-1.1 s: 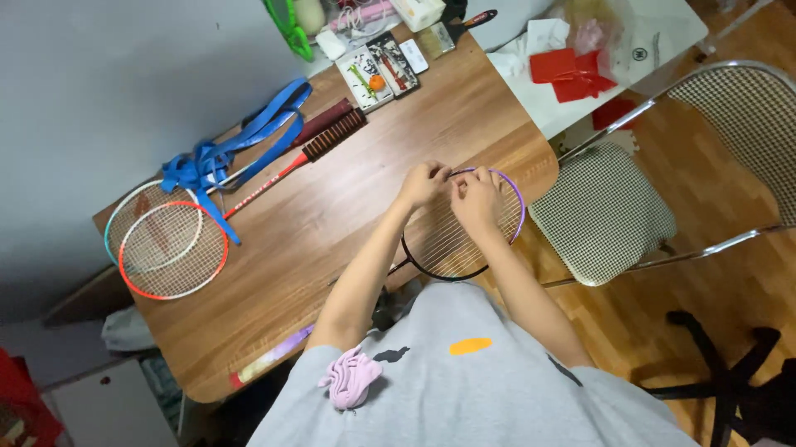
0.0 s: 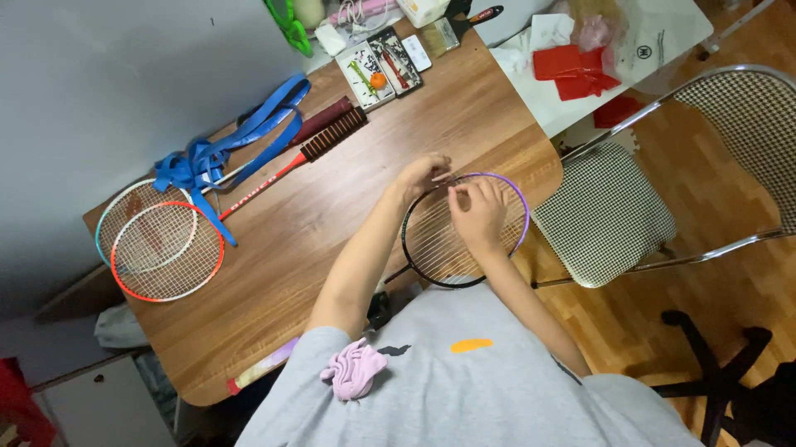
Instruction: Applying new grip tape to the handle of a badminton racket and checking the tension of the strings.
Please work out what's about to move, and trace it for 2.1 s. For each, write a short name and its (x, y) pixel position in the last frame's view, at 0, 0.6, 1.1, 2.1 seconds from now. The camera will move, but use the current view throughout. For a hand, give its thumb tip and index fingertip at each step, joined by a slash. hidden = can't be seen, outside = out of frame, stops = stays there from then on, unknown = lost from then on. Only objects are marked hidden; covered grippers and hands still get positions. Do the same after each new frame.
thin white racket string: (446, 181) (401, 197) (380, 203) (358, 242)
left hand: (448, 161)/(450, 164) (392, 175)/(397, 180) (317, 209)/(330, 218) (346, 230)/(354, 229)
right hand: (450, 188)/(459, 190) (414, 198)/(407, 202) (445, 170)/(436, 172) (365, 253)/(357, 249)

